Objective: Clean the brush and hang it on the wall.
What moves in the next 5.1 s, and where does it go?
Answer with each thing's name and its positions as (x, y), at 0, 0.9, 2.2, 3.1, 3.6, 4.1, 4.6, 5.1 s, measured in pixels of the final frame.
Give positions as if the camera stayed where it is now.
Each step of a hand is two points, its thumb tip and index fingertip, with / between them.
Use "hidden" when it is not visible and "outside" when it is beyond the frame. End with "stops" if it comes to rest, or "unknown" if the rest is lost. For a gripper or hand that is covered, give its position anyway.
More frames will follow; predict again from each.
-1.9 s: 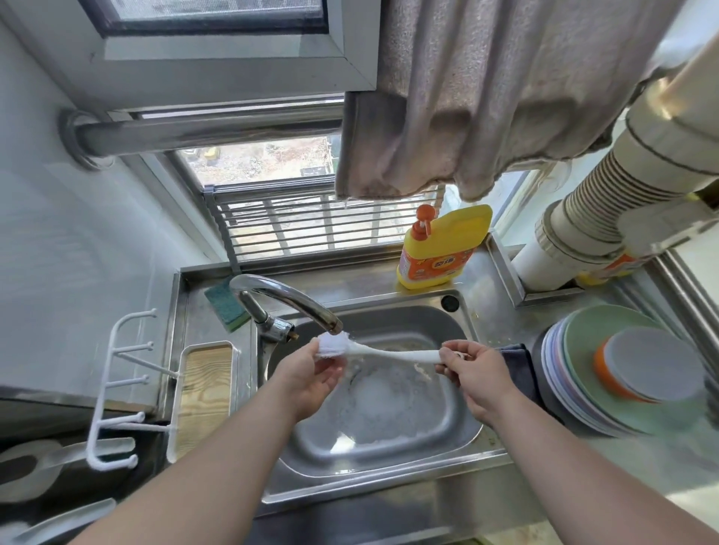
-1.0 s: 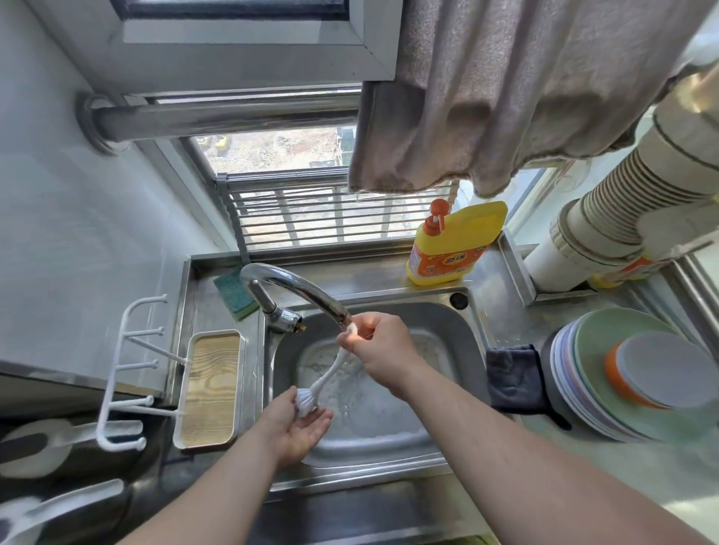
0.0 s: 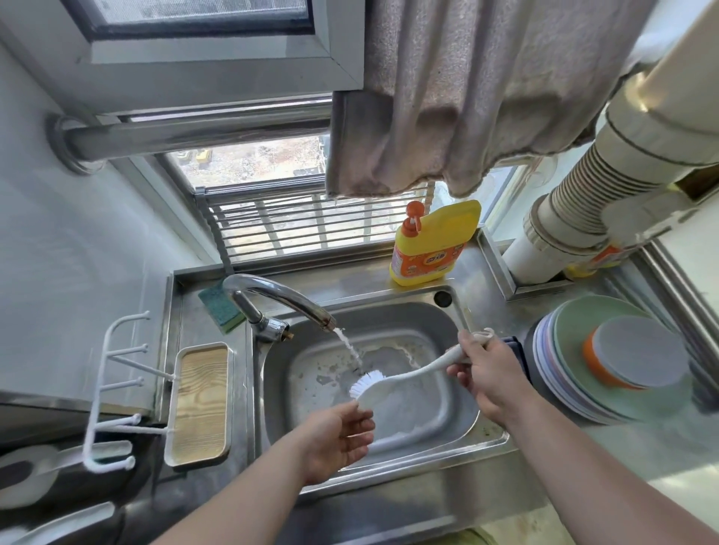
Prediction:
white dish brush: (420, 372) (441, 386) (444, 406) (441, 308) (357, 264) (120, 151) outside outside
left hand: (356, 408)/(370, 421) (285, 325)/(290, 339) (334, 388)/(336, 388) (451, 299)/(456, 299) (394, 255)/(358, 265) outside/(7, 74) outside outside
right hand: (460, 334)/(460, 345) (463, 368)/(467, 374) (453, 396)/(459, 404) (462, 314)/(440, 301) (355, 293)/(355, 283) (97, 155)/(82, 176) outside outside

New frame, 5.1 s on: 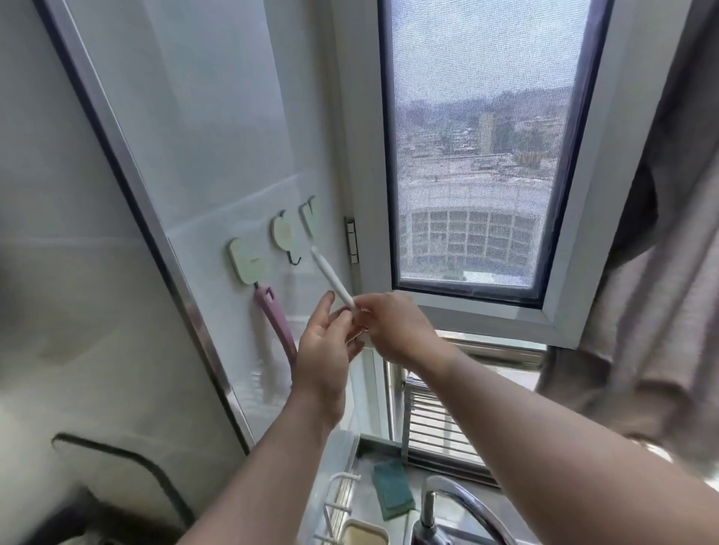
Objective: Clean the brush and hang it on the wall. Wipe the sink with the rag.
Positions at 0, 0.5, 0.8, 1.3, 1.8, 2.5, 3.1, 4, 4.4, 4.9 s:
white dish brush: (355, 310) (339, 320) (333, 322) (324, 335) stops
yellow dish soap bottle with orange pump: (684, 529) (684, 529) (684, 529) (684, 529) (684, 529) outside outside outside stops
left hand: (346, 313)/(338, 287) (335, 322)/(331, 297) (339, 327)/(323, 298) (390, 438)/(376, 411) outside/(604, 529) outside outside outside outside outside
right hand: (359, 314)/(348, 316) (348, 328)/(341, 331) (342, 335)/(334, 336) (460, 399)/(449, 387) (701, 534)/(678, 479) outside unknown

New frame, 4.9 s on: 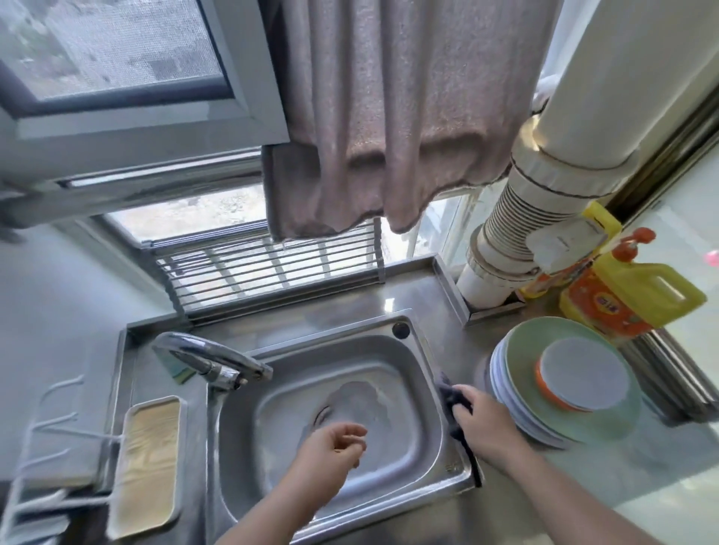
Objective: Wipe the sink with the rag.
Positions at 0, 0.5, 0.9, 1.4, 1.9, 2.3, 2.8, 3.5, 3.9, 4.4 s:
dark gray and red rag: (454, 407) (379, 430) (359, 447) (385, 443) (455, 337) (439, 369) (402, 317) outside (575, 480) (426, 517)
left hand: (357, 450)/(365, 440) (362, 435)/(370, 440) (329, 418)/(346, 425) (378, 450)/(381, 438) (434, 436)/(423, 422) (379, 426)/(377, 415) (291, 435)/(294, 421) (346, 458)/(354, 449) (423, 468)/(435, 468) (384, 461)/(399, 448)
right hand: (458, 409)/(442, 402) (378, 406)/(376, 420) (397, 402)/(393, 421) (392, 418)/(370, 435) (468, 296)/(462, 301) (431, 412)/(430, 391) (405, 332)/(407, 302) outside (597, 500)/(600, 473) outside/(425, 509)

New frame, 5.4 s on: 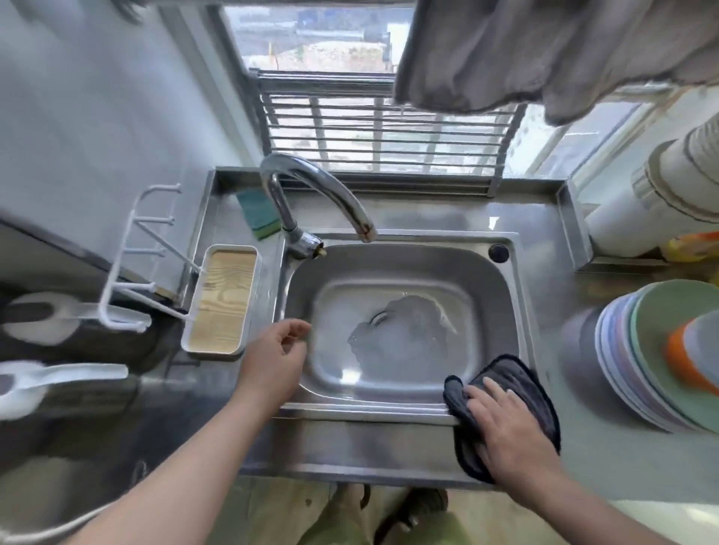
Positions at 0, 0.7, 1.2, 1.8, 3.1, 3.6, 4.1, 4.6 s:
dark gray and red rag: (502, 414) (276, 319) (277, 316) (437, 244) (488, 245) (520, 400) (335, 416) (505, 373)
left hand: (301, 341)/(312, 330) (237, 336)/(240, 323) (266, 358)/(273, 347) (362, 404)/(352, 397) (353, 395)/(338, 405) (343, 382)/(335, 392) (309, 380)/(319, 359) (316, 386)/(322, 368)
right hand: (481, 440)/(468, 405) (272, 342)/(263, 336) (278, 345)/(260, 343) (457, 196)/(428, 197) (480, 234)/(488, 226) (540, 415)/(529, 405) (314, 391)/(311, 403) (480, 389)/(508, 393)

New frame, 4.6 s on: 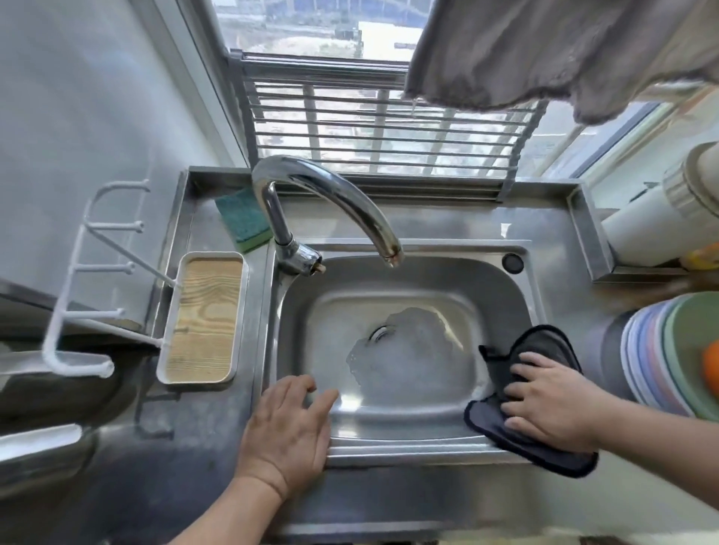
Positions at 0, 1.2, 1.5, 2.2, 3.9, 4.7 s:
dark gray and red rag: (530, 399) (326, 283) (470, 282) (480, 311) hidden (446, 336)
left hand: (322, 426)/(326, 403) (331, 431)/(318, 434) stops
right hand: (505, 418)/(533, 420) (340, 274)/(336, 277) (464, 294)/(466, 296) (475, 273)/(464, 264) unknown

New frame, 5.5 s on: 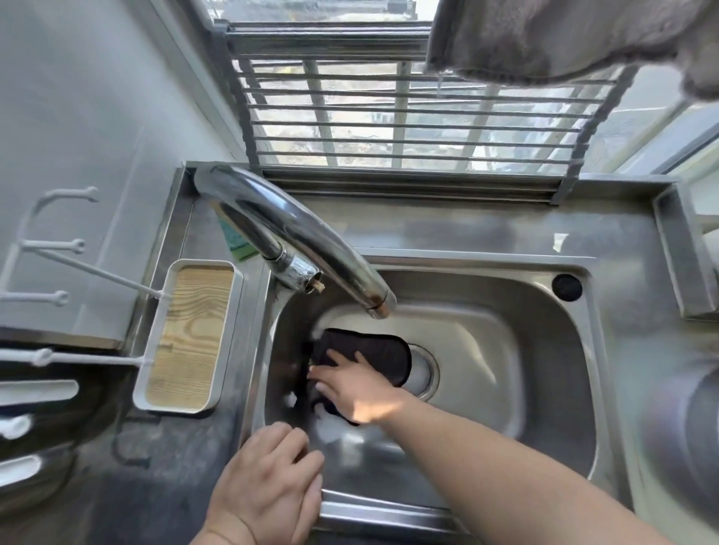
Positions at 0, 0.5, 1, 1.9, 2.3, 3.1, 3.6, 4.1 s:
dark gray and red rag: (357, 365) (319, 388) (485, 446) (291, 366) (345, 389) (332, 360) (492, 393) (321, 414)
right hand: (321, 381)/(312, 376) (289, 399)/(288, 401) (504, 444)/(488, 451) (297, 369)/(295, 361) (341, 370)/(330, 368) (326, 407)/(313, 377) (483, 396)/(484, 381) (307, 398)/(313, 385)

